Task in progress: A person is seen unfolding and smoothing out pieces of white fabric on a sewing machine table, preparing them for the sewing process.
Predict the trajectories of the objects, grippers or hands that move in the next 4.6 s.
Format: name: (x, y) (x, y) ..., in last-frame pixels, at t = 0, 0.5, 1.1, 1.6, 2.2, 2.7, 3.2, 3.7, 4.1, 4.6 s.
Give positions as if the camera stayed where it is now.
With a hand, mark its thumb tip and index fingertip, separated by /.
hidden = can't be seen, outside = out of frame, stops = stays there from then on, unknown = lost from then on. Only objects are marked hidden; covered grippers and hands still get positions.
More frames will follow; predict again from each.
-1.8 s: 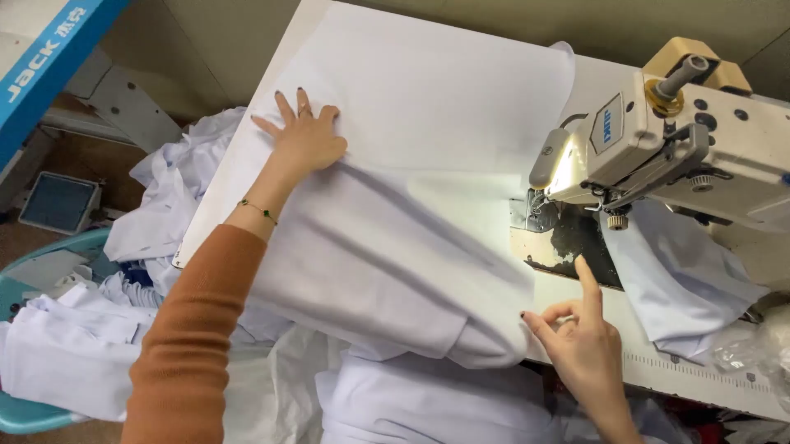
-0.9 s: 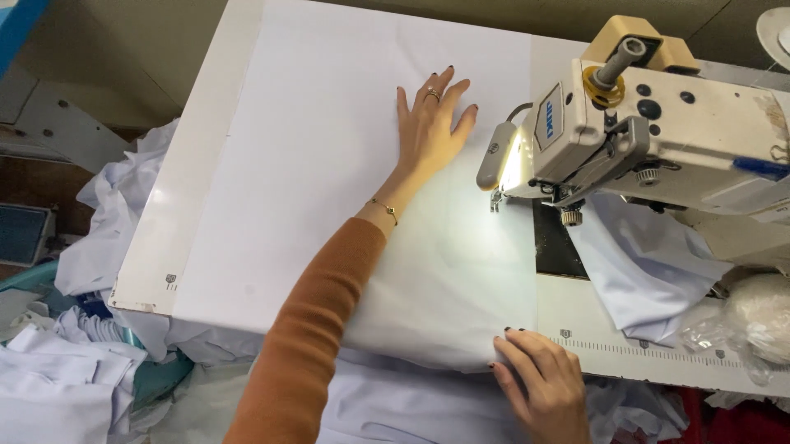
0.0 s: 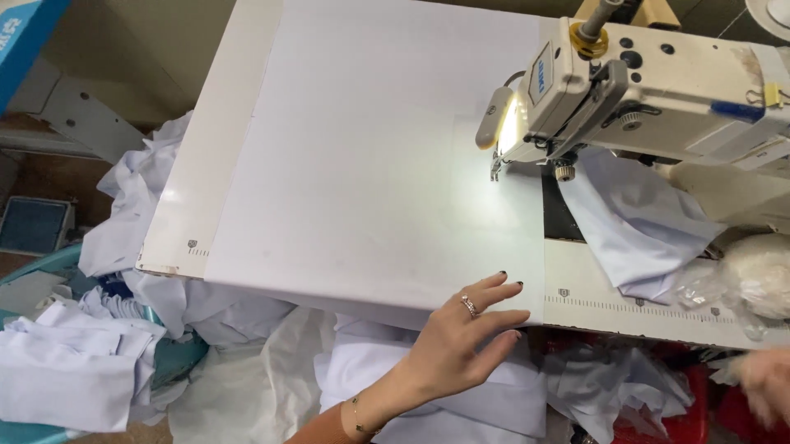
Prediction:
white fabric panel: (636, 222) (636, 213) (632, 298) (395, 280) (397, 250) (386, 268) (381, 280) (379, 280) (427, 265) (359, 429)
left hand: (510, 329)/(519, 312) (523, 341)/(533, 330) (535, 333)/(554, 290) (242, 208)/(226, 173) (374, 328)/(365, 327) (342, 353)/(339, 329) (363, 384)/(336, 344) (355, 375)/(348, 363) (274, 363)/(216, 320) (279, 371)/(226, 298)
right hand: (701, 365)/(682, 364) (692, 253)/(681, 228) (700, 179)/(677, 194) (564, 269)/(562, 244) (448, 356)/(446, 333) (475, 316)/(476, 351) (497, 304)/(489, 334) (495, 295)/(472, 283) (585, 269)/(563, 229) (550, 440)/(534, 412)

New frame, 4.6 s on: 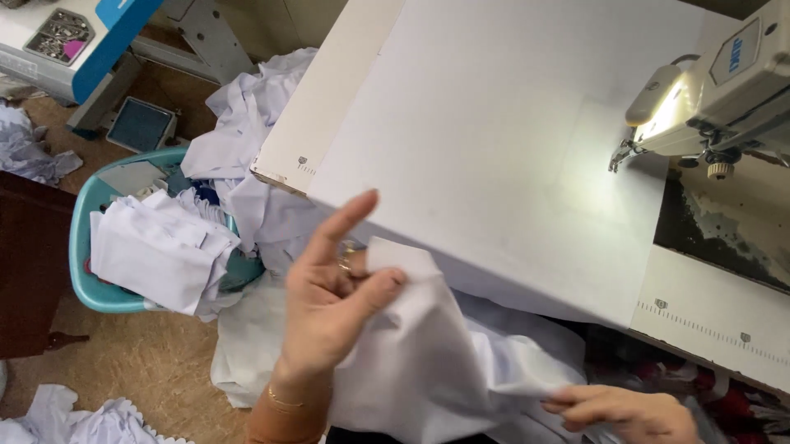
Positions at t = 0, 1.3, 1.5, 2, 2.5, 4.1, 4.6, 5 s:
white fabric panel: (438, 358) (502, 326) (510, 332) (457, 277) (512, 349) (522, 215) (478, 222) (517, 304)
left hand: (395, 275)/(361, 198) (427, 268)/(426, 275) (425, 286)/(420, 286) (424, 256)/(404, 199) (407, 364)/(431, 294) (321, 31)/(305, 22) (378, 121)/(369, 102) (328, 154)/(307, 136)
right hand: (616, 434)/(605, 403) (615, 340)/(602, 358) (603, 363)/(606, 369) (423, 400)/(538, 377) (667, 356)/(654, 355) outside (657, 231)/(658, 230) (775, 337)/(759, 334)

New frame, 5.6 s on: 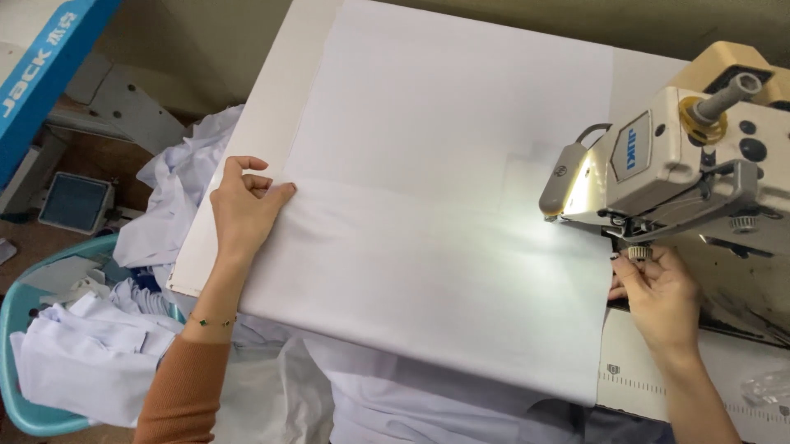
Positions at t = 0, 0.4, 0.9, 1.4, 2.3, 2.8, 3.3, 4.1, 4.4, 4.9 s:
white fabric panel: (451, 123) (451, 123) (431, 137) (440, 130) (449, 130) (429, 115) (420, 116) (424, 112) (417, 123) (419, 131)
white fabric panel: (432, 290) (427, 284) (404, 296) (412, 299) (419, 294) (411, 278) (406, 268) (389, 258) (387, 264) (372, 272)
left hand: (290, 187)/(265, 173) (426, 236)/(427, 214) (496, 257)/(500, 241) (542, 241)/(529, 236) (541, 236)/(555, 247) (502, 203)/(515, 222) (493, 197)/(506, 214) (523, 297)/(539, 274) (493, 283)/(504, 248) (349, 237)/(330, 190)
right hand: (615, 264)/(627, 258) (590, 314)/(585, 298) (566, 326)/(561, 309) (573, 312)/(566, 299) (567, 319)/(567, 292) (542, 286)/(544, 269) (539, 271)/(542, 251) (609, 232)/(588, 245) (599, 282)/(590, 295) (482, 406)/(484, 395)

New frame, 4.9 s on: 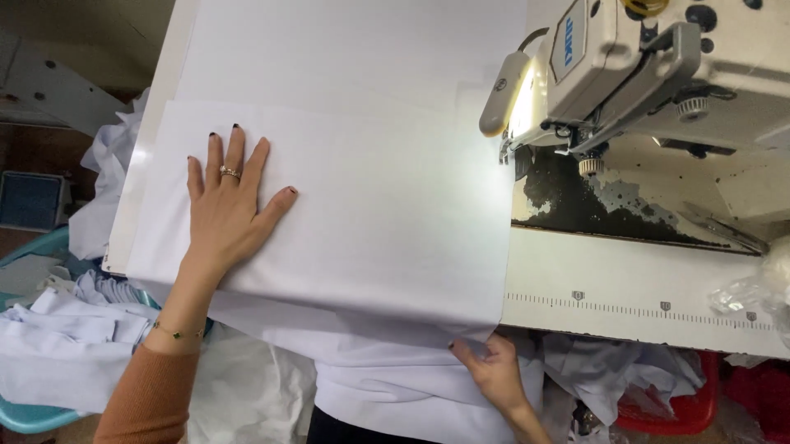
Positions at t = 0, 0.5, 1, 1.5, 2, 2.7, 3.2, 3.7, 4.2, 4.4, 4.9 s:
white fabric panel: (352, 62) (356, 66) (351, 26) outside outside hidden hidden hidden hidden hidden hidden
white fabric panel: (327, 228) (323, 250) (334, 217) (337, 160) (333, 143) (339, 196) (351, 171) (344, 161) (336, 173) (339, 174) (336, 186)
left hand: (290, 191)/(264, 143) (384, 200)/(383, 173) (504, 130)/(485, 130) (498, 73)/(496, 68) (504, 21)/outside (189, 186)/(164, 159) (156, 209)/(146, 220) (191, 218)/(172, 225) (444, 353)/(440, 339) (448, 372)/(452, 344) (463, 384)/(470, 376)
right hand: (457, 348)/(460, 338) (451, 404)/(456, 401) (479, 391)/(464, 384) (486, 327)/(483, 322) (494, 265)/(490, 277) (464, 367)/(493, 334) (454, 362)/(457, 354) (434, 356)/(425, 329) (466, 331)/(467, 326) (476, 353)/(469, 343) (473, 382)/(477, 373)

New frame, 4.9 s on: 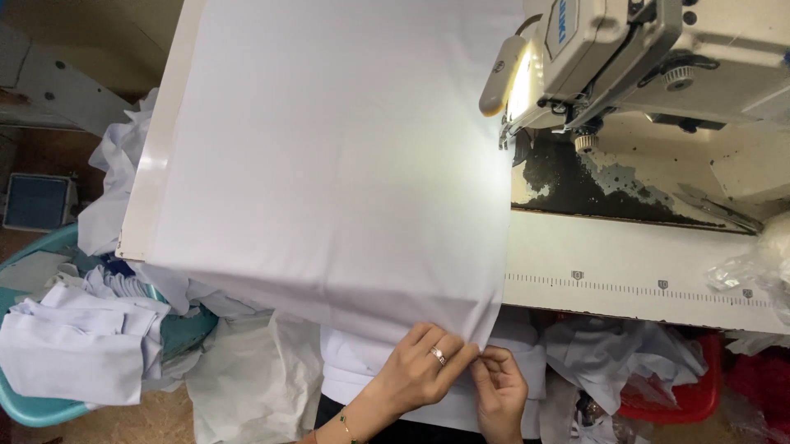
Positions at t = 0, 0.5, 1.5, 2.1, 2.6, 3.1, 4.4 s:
white fabric panel: (339, 173) (339, 176) (341, 178) (335, 155) (339, 114) (341, 106) (339, 128)
left hand: (465, 353)/(472, 348) (462, 359)/(454, 358) (474, 364)/(471, 363) (482, 125)/(478, 130) (487, 77)/(493, 77) (520, 30)/(502, 21) (415, 248)/(424, 243)
right hand: (475, 363)/(479, 354) (472, 370)/(495, 355) (483, 374)/(503, 353) (505, 337)/(473, 328) (499, 277)/(477, 278) (514, 208)/(487, 207) (458, 281)/(456, 251)

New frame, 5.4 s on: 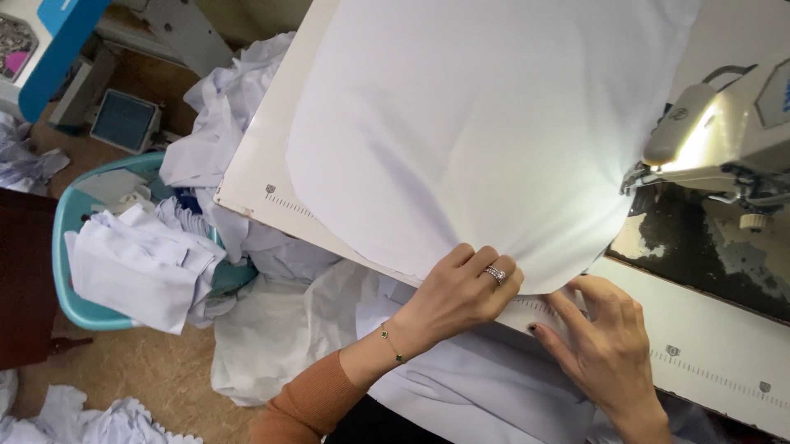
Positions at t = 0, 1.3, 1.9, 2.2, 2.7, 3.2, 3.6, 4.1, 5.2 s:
white fabric panel: (469, 136) (477, 120) (478, 115) (474, 114) (465, 114) (501, 104) (448, 132) (460, 126) (457, 111)
left hand: (495, 261)/(506, 270) (588, 248)/(581, 236) (601, 215)/(609, 198) (602, 208)/(608, 172) (615, 189)/(606, 145) (445, 54)/(420, 16) (372, 163)/(331, 124) (480, 263)/(486, 258) (492, 254)/(497, 260)
right hand: (537, 320)/(554, 296) (552, 313)/(567, 294) (580, 295)/(593, 269) (592, 281)/(601, 260) (612, 253)/(615, 232) (618, 249)/(618, 220) (531, 311)/(536, 278) (502, 304)/(508, 265) (509, 305)/(517, 278)

